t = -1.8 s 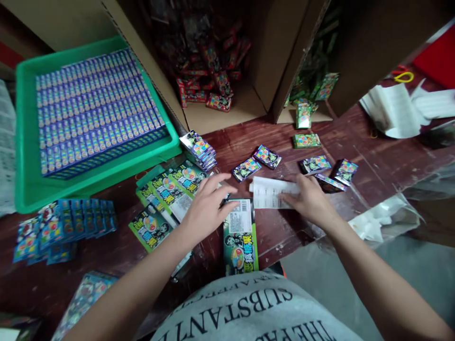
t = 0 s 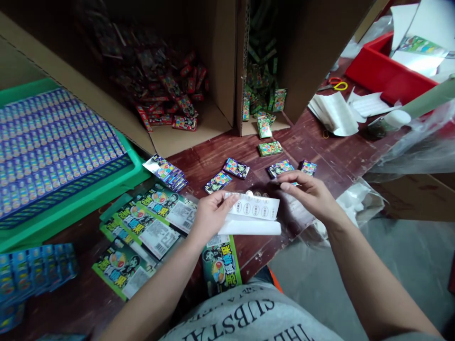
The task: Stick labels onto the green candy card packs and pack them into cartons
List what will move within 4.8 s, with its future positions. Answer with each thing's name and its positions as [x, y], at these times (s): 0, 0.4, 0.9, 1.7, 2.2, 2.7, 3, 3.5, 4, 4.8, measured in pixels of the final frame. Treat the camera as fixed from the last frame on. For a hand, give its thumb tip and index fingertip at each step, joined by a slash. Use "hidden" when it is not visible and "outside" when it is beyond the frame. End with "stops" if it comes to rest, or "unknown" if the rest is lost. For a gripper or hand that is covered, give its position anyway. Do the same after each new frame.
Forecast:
white label sheet: [252, 214] [244, 219] stops
green candy card pack: [221, 258] [221, 258] [219, 267] [167, 253] [119, 318] outside outside outside outside outside
green candy card pack: [124, 269] [124, 269] [124, 269] [124, 269] [124, 269] [124, 269] [124, 269] [134, 291] [137, 297] outside
left hand: [236, 197]/[235, 204] [225, 210]/[219, 194] [195, 243]/[200, 241] [115, 281]/[102, 253] outside outside unknown
right hand: [280, 190]/[277, 183] [280, 186]/[285, 165] [198, 247]/[186, 211] [219, 227]/[219, 211] [120, 281]/[138, 274] outside outside [141, 334]/[94, 324] [174, 333]/[144, 328] unknown

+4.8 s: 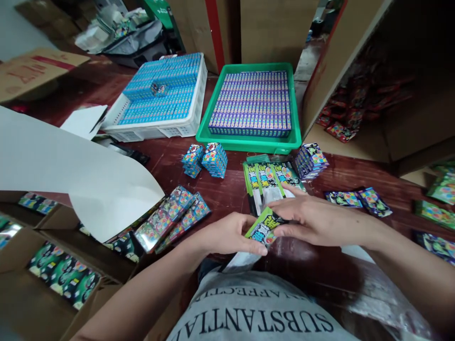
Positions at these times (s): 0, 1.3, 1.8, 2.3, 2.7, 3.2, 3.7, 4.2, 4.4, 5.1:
green candy card pack: [259, 237] [248, 227] [250, 228] [255, 227] [227, 230] [174, 210] [224, 205] [262, 214] [266, 211] [264, 210]
small blue candy box: hidden [211, 153] [211, 153] [211, 153] [211, 153] [213, 155] [281, 220] [303, 225] [310, 214] [296, 223]
small purple candy box: hidden [313, 154] [313, 154] [313, 154] [299, 149] [301, 179] [303, 218] [318, 227] [326, 220] [309, 229]
left hand: [270, 255]/[267, 242] [231, 194]/[233, 189] [244, 195]/[243, 197] [261, 197]/[262, 200] [226, 194]/[234, 198] [134, 196]/[145, 202] [193, 177]/[197, 185] [244, 187]/[242, 195] [246, 184]/[244, 191] [271, 211]/[273, 198]

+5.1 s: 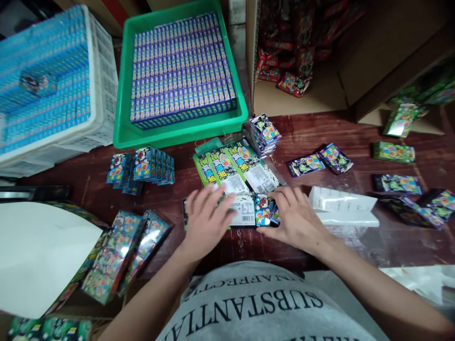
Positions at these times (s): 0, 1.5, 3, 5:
green candy card pack: [224, 211] [238, 215] [247, 211] [254, 191]
small blue candy box: [264, 210] [274, 206] hidden hidden
small purple candy box: [276, 214] [294, 213] [298, 217] hidden
left hand: [231, 210]/[230, 195] [228, 237]/[231, 203] [232, 230]/[239, 190] [239, 204]/[244, 169]
right hand: [260, 228]/[269, 198] [278, 247]/[271, 187] [315, 240]/[291, 188] [305, 213]/[287, 176]

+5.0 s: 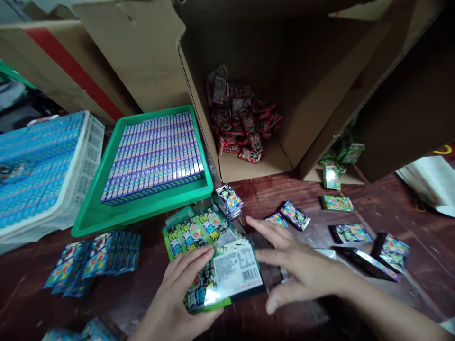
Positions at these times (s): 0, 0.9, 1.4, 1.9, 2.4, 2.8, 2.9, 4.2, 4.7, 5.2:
green candy card pack: [224, 275] [212, 274] [205, 274] [194, 284] [211, 301] [210, 311] [211, 312] [252, 327] [259, 312] [255, 324]
small red candy box: hidden [275, 189] [275, 189] [269, 196] [242, 292] hidden hidden hidden hidden hidden
small green candy box: [331, 176] [334, 173] [327, 193] [282, 198] [265, 255] [246, 315] [247, 316] hidden hidden hidden
right hand: [272, 301]/[251, 254] [335, 183]/[323, 169] [322, 201]/[317, 176] [271, 215]/[261, 184] [243, 315]/[218, 276] outside/[232, 286] outside/[230, 291] [261, 301]/[249, 281] [278, 287]/[292, 269] [274, 294]/[271, 276]

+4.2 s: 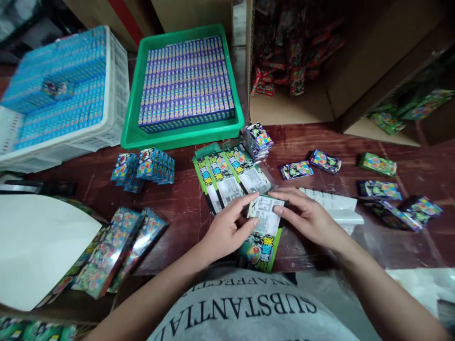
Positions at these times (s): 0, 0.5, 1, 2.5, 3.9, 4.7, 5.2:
green candy card pack: [262, 232] [269, 225] [265, 230] [292, 233] [210, 221] [104, 271] [104, 253]
left hand: [256, 222]/[255, 194] [265, 210]/[254, 186] [257, 198]/[260, 195] [305, 202]/[315, 199] [184, 234]/[182, 209] [69, 314]/[49, 303] [67, 310]/[57, 298]
right hand: [277, 212]/[268, 197] [294, 206]/[311, 195] [290, 209]/[291, 195] [339, 188]/[334, 193] [301, 223]/[298, 227] [107, 237]/[118, 238] [140, 218]/[120, 234]

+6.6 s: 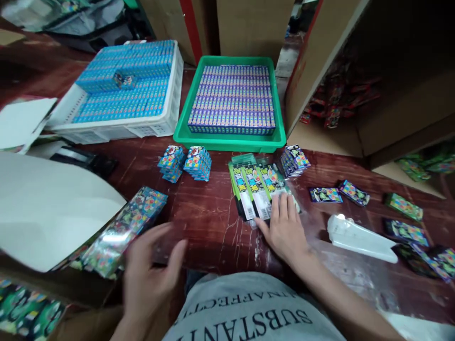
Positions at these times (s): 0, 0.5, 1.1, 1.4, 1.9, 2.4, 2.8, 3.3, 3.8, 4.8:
green candy card pack: [242, 191] [223, 228] [219, 240] [224, 254] [227, 266] [238, 229] [222, 207] [246, 234] [256, 232] [264, 241]
green candy card pack: [277, 188] [232, 213] stops
right hand: [251, 220]/[268, 192] [242, 248]/[229, 235] [229, 249]/[216, 233] [225, 238]/[220, 227] [238, 256]/[245, 255] [241, 205]/[245, 212] [245, 230]/[246, 237] [255, 214]/[252, 193] [265, 204]/[260, 198] [300, 170]/[287, 143]

